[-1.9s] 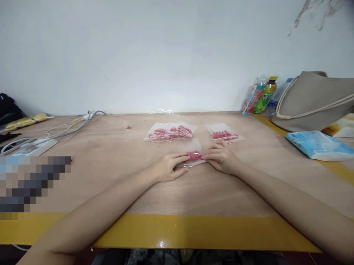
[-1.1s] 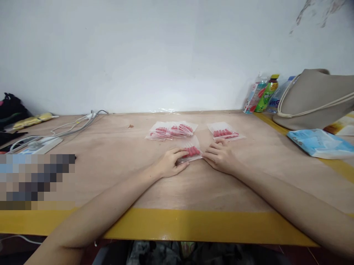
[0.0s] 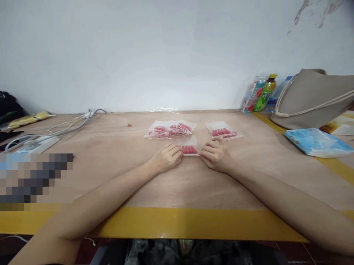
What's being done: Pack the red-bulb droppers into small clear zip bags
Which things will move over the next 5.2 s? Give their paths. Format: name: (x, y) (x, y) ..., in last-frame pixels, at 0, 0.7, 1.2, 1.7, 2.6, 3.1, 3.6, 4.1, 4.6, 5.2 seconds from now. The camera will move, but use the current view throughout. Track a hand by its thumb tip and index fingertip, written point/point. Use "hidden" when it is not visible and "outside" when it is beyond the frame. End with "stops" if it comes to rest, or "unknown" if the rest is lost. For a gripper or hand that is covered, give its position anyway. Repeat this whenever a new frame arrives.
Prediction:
clear zip bag of red-bulb droppers: (189, 147) (187, 147) (215, 127) stops
clear zip bag of red-bulb droppers: hidden hidden hidden (187, 129) (187, 151) (187, 149) (190, 147) (189, 149) (186, 150) (202, 139)
left hand: (183, 155)/(182, 157) (178, 154)/(174, 159) (172, 130)/(177, 126) (182, 124)/(186, 127) (178, 162)/(180, 162) (179, 158)/(181, 157) (195, 158)/(194, 160) (188, 158)/(186, 160) (174, 156)/(170, 161) (180, 137)/(182, 127)
right hand: (200, 153)/(201, 156) (199, 154)/(199, 154) (226, 132)/(223, 132) (220, 137)/(219, 132) (202, 158)/(202, 159) (200, 155)/(202, 158) (197, 157)/(200, 161) (200, 156)/(203, 161) (201, 156)/(203, 159) (216, 142)/(213, 143)

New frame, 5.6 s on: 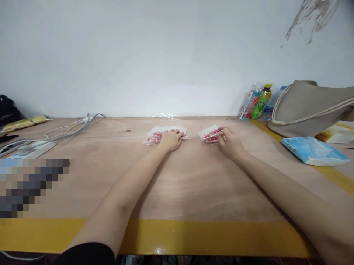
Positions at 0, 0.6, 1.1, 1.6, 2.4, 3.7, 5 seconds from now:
clear zip bag of red-bulb droppers: (177, 133) (157, 135) (188, 146) (184, 147) (185, 146) (185, 148) (203, 136)
left hand: (182, 139)/(183, 136) (164, 134)/(167, 131) (194, 157)/(194, 145) (179, 160)/(182, 154) (191, 155)/(191, 156) (174, 153)/(171, 157) (165, 141)/(168, 137)
right hand: (220, 135)/(220, 137) (212, 142)/(213, 136) (200, 152)/(199, 150) (199, 151)/(198, 153) (195, 154)/(197, 156) (198, 153)/(199, 155) (212, 142)/(211, 141)

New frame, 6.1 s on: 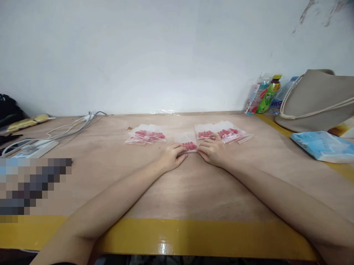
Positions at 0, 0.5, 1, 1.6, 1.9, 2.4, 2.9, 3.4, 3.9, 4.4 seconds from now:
clear zip bag of red-bulb droppers: (186, 144) (187, 143) (186, 145) (184, 145) (183, 141) (220, 131) stops
clear zip bag of red-bulb droppers: (156, 134) (156, 134) (156, 134) (156, 134) (156, 134) (157, 135) (181, 138) stops
left hand: (187, 154)/(189, 151) (193, 151)/(192, 153) (181, 151)/(179, 153) (178, 154)/(175, 155) (175, 151)/(170, 149) (164, 143)/(161, 137) (182, 150)/(185, 142) (182, 151)/(186, 147) (184, 153)/(185, 150) (189, 149)/(190, 150)
right hand: (198, 149)/(198, 152) (195, 151)/(196, 153) (199, 150)/(199, 153) (198, 151)/(195, 151) (198, 144)/(193, 146) (231, 134)/(228, 133) (196, 147)/(195, 145) (196, 148)/(197, 147) (196, 146)/(197, 150) (193, 148)/(195, 150)

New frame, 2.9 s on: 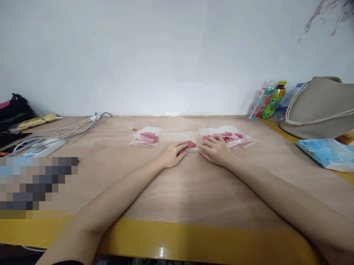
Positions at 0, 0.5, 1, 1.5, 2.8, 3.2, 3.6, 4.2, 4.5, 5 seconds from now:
clear zip bag of red-bulb droppers: (186, 141) (188, 143) (188, 144) (187, 143) (187, 145) (188, 144) (205, 134) stops
clear zip bag of red-bulb droppers: (149, 134) (149, 134) (149, 134) (149, 134) (149, 134) (149, 134) (149, 135) (178, 141) (182, 143) (184, 142)
left hand: (187, 153)/(189, 145) (187, 153)/(190, 150) (188, 156)/(189, 153) (194, 152)/(195, 153) (175, 149)/(174, 152) (175, 149)/(175, 141) (157, 142)/(153, 135) (185, 154)/(187, 144) (184, 153)/(182, 144) (184, 153)/(187, 147)
right hand: (201, 150)/(199, 148) (201, 152)/(201, 151) (200, 150)/(201, 153) (198, 151)/(199, 153) (201, 150)/(200, 152) (200, 149)/(195, 150) (213, 137)/(210, 137) (198, 151)/(195, 148) (197, 152)/(193, 151) (196, 149)/(196, 151)

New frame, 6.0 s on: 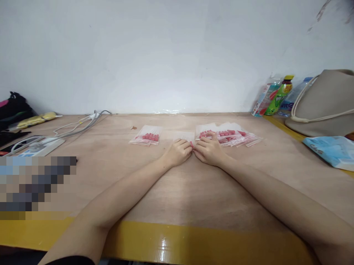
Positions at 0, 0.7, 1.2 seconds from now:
left hand: (192, 149)/(192, 151) (179, 148)/(178, 150) (175, 150)/(173, 152)

